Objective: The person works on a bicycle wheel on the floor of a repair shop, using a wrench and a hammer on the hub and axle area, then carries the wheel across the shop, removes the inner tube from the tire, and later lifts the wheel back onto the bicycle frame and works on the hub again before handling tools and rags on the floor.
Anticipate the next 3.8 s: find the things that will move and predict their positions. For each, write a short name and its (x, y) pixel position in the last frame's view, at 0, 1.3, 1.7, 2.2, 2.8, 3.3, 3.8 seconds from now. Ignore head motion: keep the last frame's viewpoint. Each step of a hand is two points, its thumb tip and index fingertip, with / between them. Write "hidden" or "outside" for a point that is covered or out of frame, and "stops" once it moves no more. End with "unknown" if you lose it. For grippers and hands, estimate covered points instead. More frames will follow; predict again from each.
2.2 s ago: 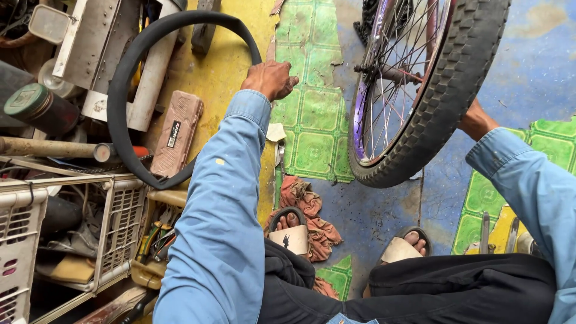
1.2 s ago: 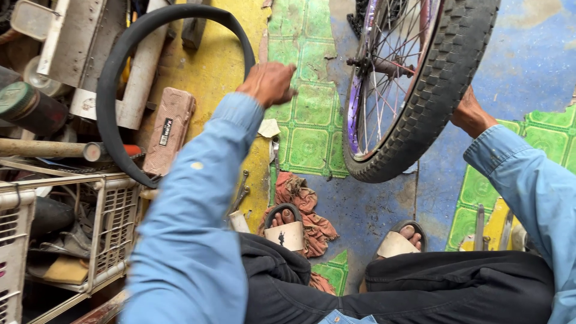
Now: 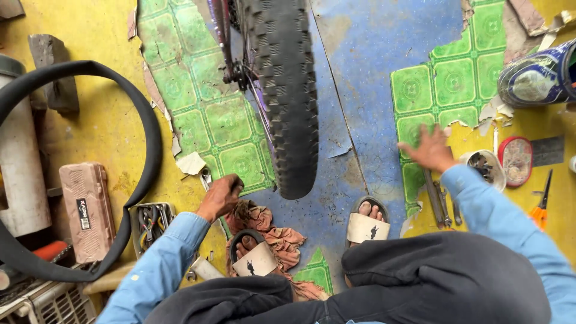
dark wad of debris: hidden hidden hidden (344, 162) (324, 149) (288, 159) (381, 102)
left hand: (239, 187)/(239, 186) (338, 203)/(329, 159) (339, 195)/(341, 156) (345, 160)/(344, 154) (328, 156)/(316, 141) (300, 190)/(290, 181) (318, 173)/(313, 167)
right hand: (397, 143)/(420, 119) (376, 181)/(369, 154) (385, 201)/(381, 168) (349, 163)/(347, 144) (332, 152)/(326, 129) (293, 169)/(286, 155) (380, 115)/(378, 105)

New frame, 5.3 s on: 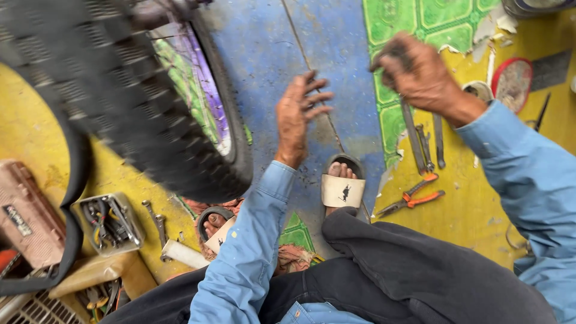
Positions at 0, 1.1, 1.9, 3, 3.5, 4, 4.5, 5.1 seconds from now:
dark wad of debris: (396, 56) (445, 167) outside (373, 160) (419, 139) (399, 107) (354, 126) (387, 83)
left hand: (298, 82)/(314, 74) (302, 113)/(304, 113) (328, 122)/(327, 121) (341, 156)/(350, 153) (335, 140)/(339, 142) (333, 137)/(339, 139) (311, 113)/(324, 117) (316, 118)/(322, 117)
right hand: (380, 65)/(379, 65) (439, 157)/(440, 158) (565, 150)/(562, 154) (371, 158)/(372, 149) (415, 132)/(418, 133) (398, 100)/(401, 104) (350, 119)/(351, 120) (382, 79)/(381, 83)

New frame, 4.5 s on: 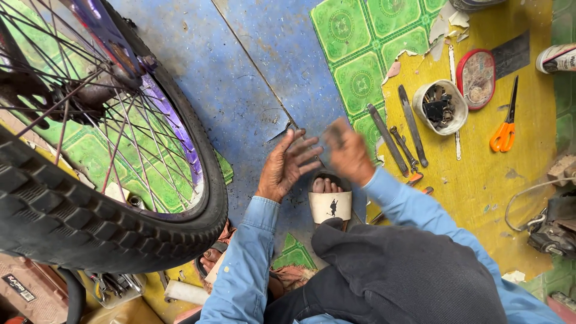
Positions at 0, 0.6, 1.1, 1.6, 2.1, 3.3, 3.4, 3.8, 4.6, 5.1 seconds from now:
dark wad of debris: (335, 137) (361, 89) (327, 87) (291, 146) (293, 156) (294, 129) (298, 122) (295, 138) (277, 140) (300, 105)
left hand: (290, 133)/(306, 132) (297, 135)/(304, 132) (292, 148)/(294, 143) (249, 171)/(249, 166) (276, 207)/(275, 204) (267, 164)/(264, 166) (271, 155)/(271, 158) (280, 150)/(282, 154) (258, 162)/(253, 160) (245, 164)/(243, 163)
right hand: (330, 130)/(331, 131) (355, 86)/(355, 89) (319, 86)/(317, 89) (288, 147)/(287, 143) (303, 163)/(291, 154) (296, 140)/(287, 131) (294, 124)/(292, 120) (291, 143)/(281, 133) (279, 140)/(275, 137) (321, 98)/(307, 86)

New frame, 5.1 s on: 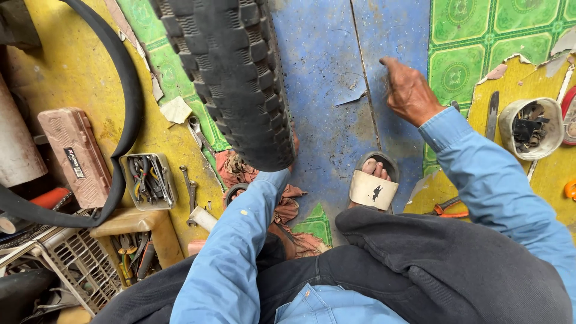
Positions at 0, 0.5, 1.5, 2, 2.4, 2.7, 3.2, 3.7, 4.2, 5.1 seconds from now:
dark wad of debris: (368, 86) (417, 48) outside outside outside hidden hidden hidden hidden hidden
left hand: (290, 128)/(288, 126) (361, 141)/(362, 136) (389, 216)/(376, 204) (423, 227)/(394, 209) (547, 182)/(494, 163) outside unknown
right hand: (392, 85)/(383, 68) (402, 47)/(407, 55) outside outside outside unknown

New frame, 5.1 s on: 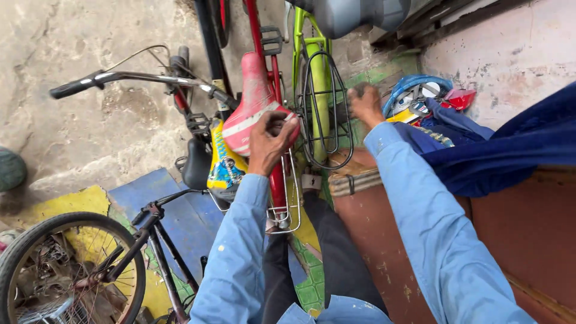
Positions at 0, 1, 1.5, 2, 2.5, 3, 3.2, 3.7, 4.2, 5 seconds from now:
blue velvet cloth: (486, 157) (486, 157) (486, 157) (486, 157) (486, 157) (486, 157) (486, 157) (486, 157) (486, 157) (487, 178)
left hand: (294, 121)/(286, 116) (268, 148)/(258, 136) (260, 154)/(249, 141) (257, 156)/(245, 143) (262, 151)/(251, 139) (263, 153)/(251, 139) (263, 154)/(252, 141) (265, 151)/(253, 138) (271, 140)/(260, 131) (278, 125)/(268, 121)
right hand: (348, 86)/(353, 87) (420, 131)/(426, 127) (478, 91)/(482, 90) (427, 114)/(434, 106) (449, 106)/(455, 104) (418, 116)/(422, 120) (419, 118)/(423, 121) (444, 110)/(444, 108) (457, 105)/(465, 105) (485, 148)/(470, 144)

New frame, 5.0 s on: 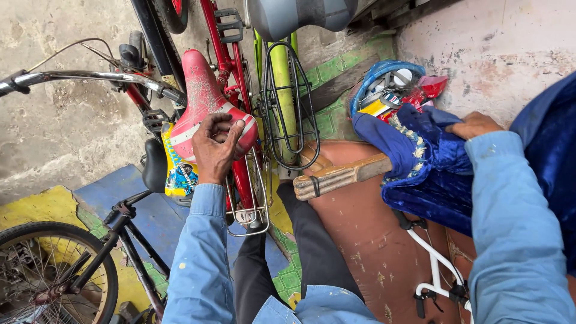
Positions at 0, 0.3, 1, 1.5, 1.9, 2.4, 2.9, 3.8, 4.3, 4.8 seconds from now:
purple bicycle: (140, 270) (140, 270) (140, 270) (140, 270) (140, 270) (140, 270) (140, 270) (140, 270) outside (165, 319)
blue velvet cloth: (455, 171) (451, 194) (485, 171) (485, 171) (485, 171) (485, 171) (485, 171) hidden hidden hidden
red plastic bag: (428, 89) (428, 89) (422, 97) (418, 102) (411, 111) (414, 104) (414, 104) hidden hidden hidden
left hand: (241, 123)/(231, 119) (241, 123)/(231, 119) (229, 141)/(218, 132) (221, 158)/(209, 144) (223, 153)/(212, 142) (250, 114)/(235, 106) (258, 185)/(239, 178) outside/(225, 323) outside/(263, 319) (258, 314)/(266, 310)
right hand: (458, 134)/(444, 130) (456, 183)/(452, 185) (404, 102)/(410, 92) (384, 108)/(391, 105) (402, 101)/(408, 101) (445, 57)/(438, 59) (364, 107)/(361, 100) (103, 273)/(110, 248) (40, 272)/(51, 258) (46, 257)/(57, 243)

